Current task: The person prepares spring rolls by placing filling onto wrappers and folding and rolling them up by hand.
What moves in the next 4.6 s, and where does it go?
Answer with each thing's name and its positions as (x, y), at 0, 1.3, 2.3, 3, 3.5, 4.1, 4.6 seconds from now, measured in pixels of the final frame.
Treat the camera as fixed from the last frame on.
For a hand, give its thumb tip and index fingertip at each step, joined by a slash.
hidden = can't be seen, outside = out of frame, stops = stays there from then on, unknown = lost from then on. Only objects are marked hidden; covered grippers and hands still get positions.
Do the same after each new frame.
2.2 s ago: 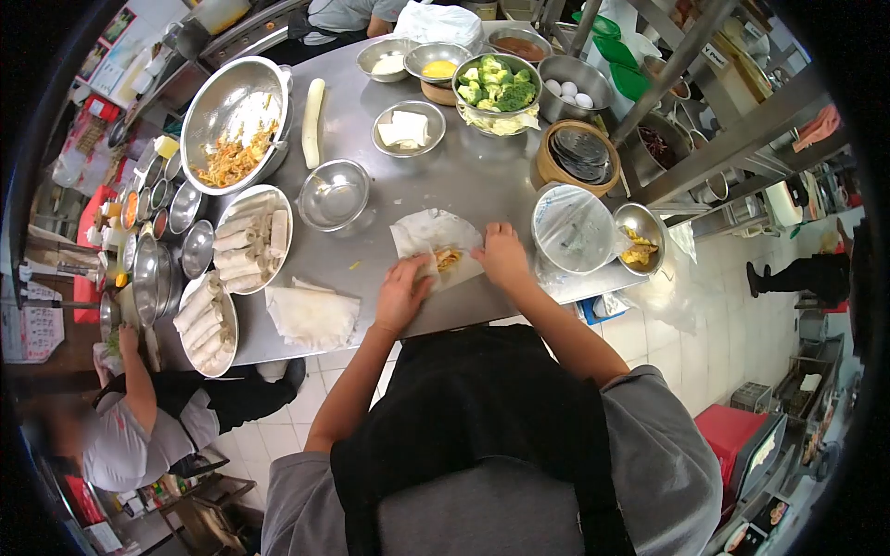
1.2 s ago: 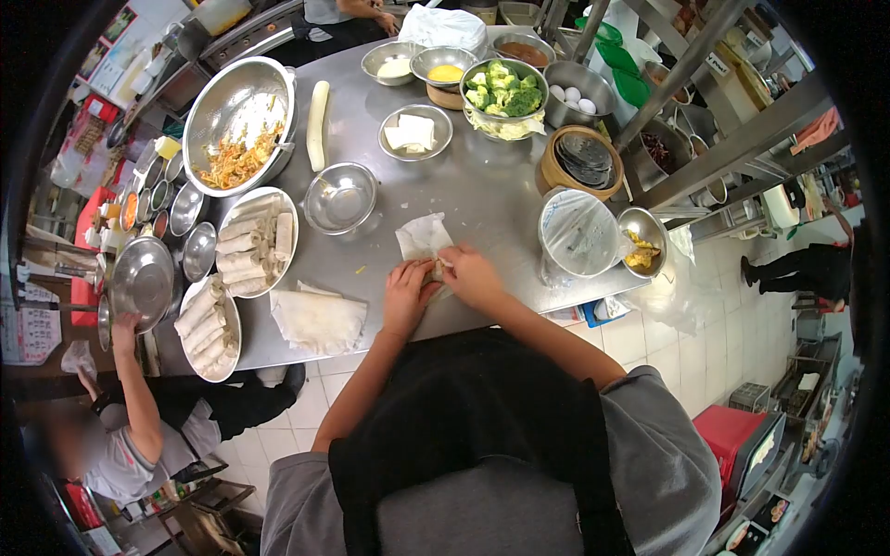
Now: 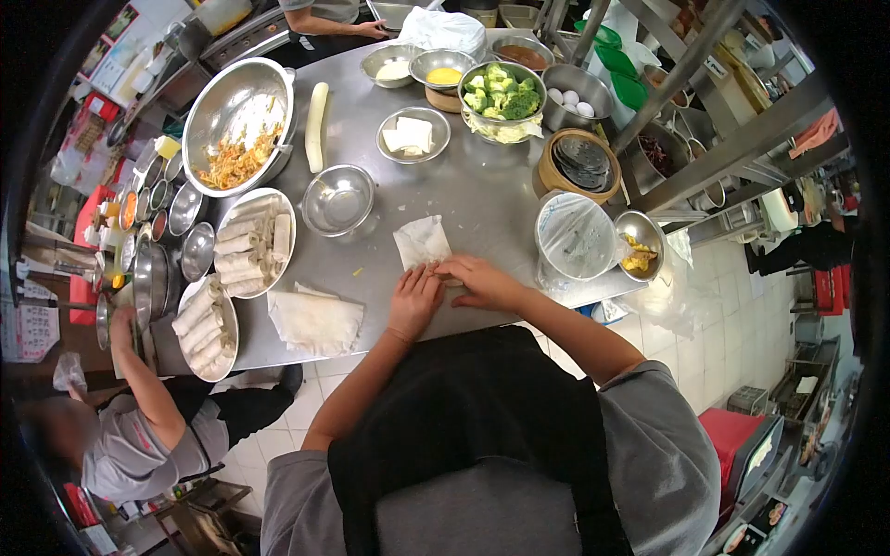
left hand: (441, 286)/(437, 280) (418, 270)/(416, 263) (419, 256)/(424, 250) (436, 275)/(435, 253) (434, 276)/(436, 254) (425, 279)/(431, 259) (424, 280)/(432, 258)
right hand: (454, 298)/(439, 274) (444, 266)/(443, 261) (439, 277)/(435, 248) (442, 272)/(437, 253) (442, 273)/(438, 256) (438, 271)/(437, 265) (446, 254)/(439, 248)

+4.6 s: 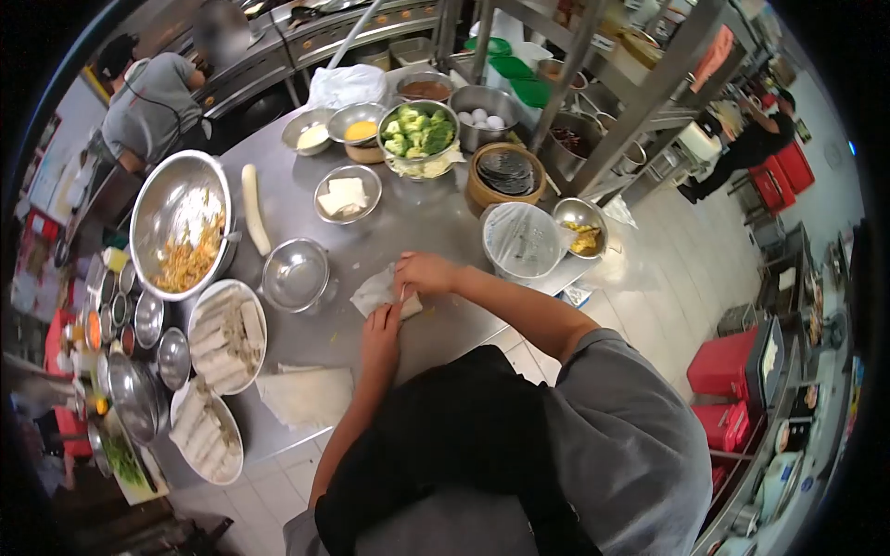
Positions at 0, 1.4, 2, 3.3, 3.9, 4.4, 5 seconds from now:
left hand: (398, 326)/(399, 303) (403, 328)/(405, 304) (401, 317)/(399, 301) (397, 305)/(399, 296) (402, 316)/(395, 294) stops
right hand: (410, 296)/(402, 292) (398, 297)/(396, 295) (415, 317)/(408, 300) (406, 299)/(405, 291) (410, 305)/(401, 287) (410, 309)/(394, 288) (307, 280)/(301, 281)

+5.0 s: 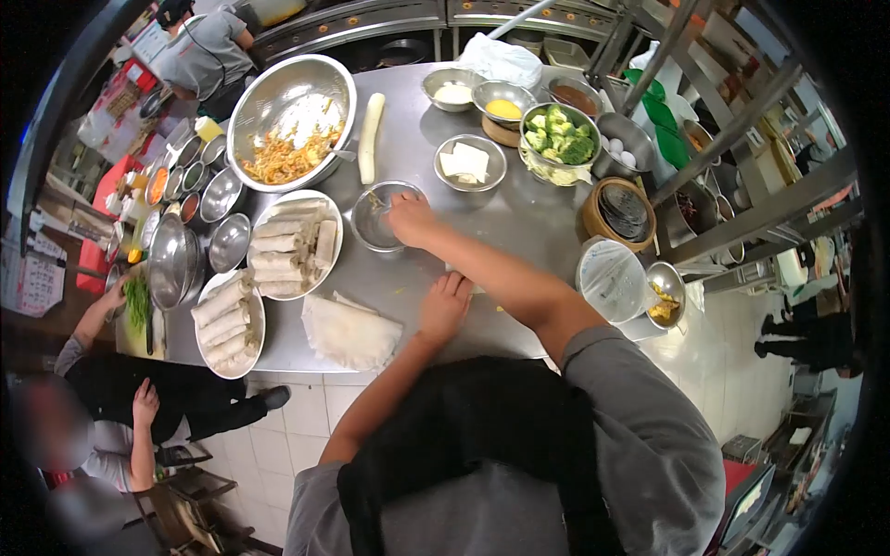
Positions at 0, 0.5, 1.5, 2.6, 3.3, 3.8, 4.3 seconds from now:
right hand: (399, 226)/(392, 224) (459, 254)/(443, 260) (389, 232)/(383, 228) (491, 270)/(482, 220) (414, 225)/(405, 227) (479, 268)/(455, 271) (482, 273)/(453, 271)

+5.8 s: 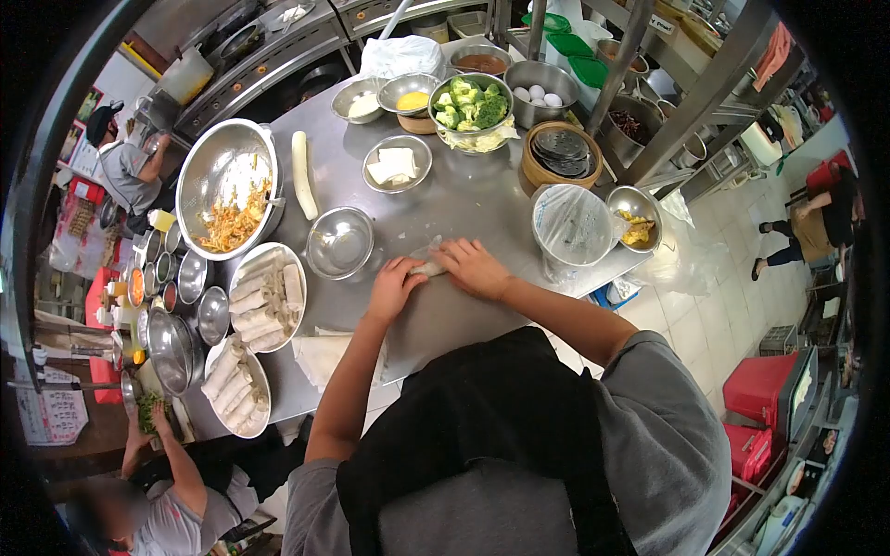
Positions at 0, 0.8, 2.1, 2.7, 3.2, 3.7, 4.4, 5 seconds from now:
spring roll wrapper with filling: (430, 265) (433, 258) (431, 241) (430, 245) (428, 253) (416, 259) (262, 254) (249, 265)
left hand: (425, 278)/(419, 264) (424, 275)/(424, 250) (412, 246)/(411, 234) (419, 259)/(414, 238) (409, 268)/(404, 246) (375, 347)/(365, 329) (339, 424)/(330, 414) (330, 413)/(323, 404)
right hand: (453, 274)/(436, 253) (453, 267)/(438, 248) (442, 229)/(442, 223) (449, 249)/(438, 234) (445, 253)/(442, 230) (421, 272)/(407, 254) (261, 263)/(262, 255) (248, 272)/(247, 255)

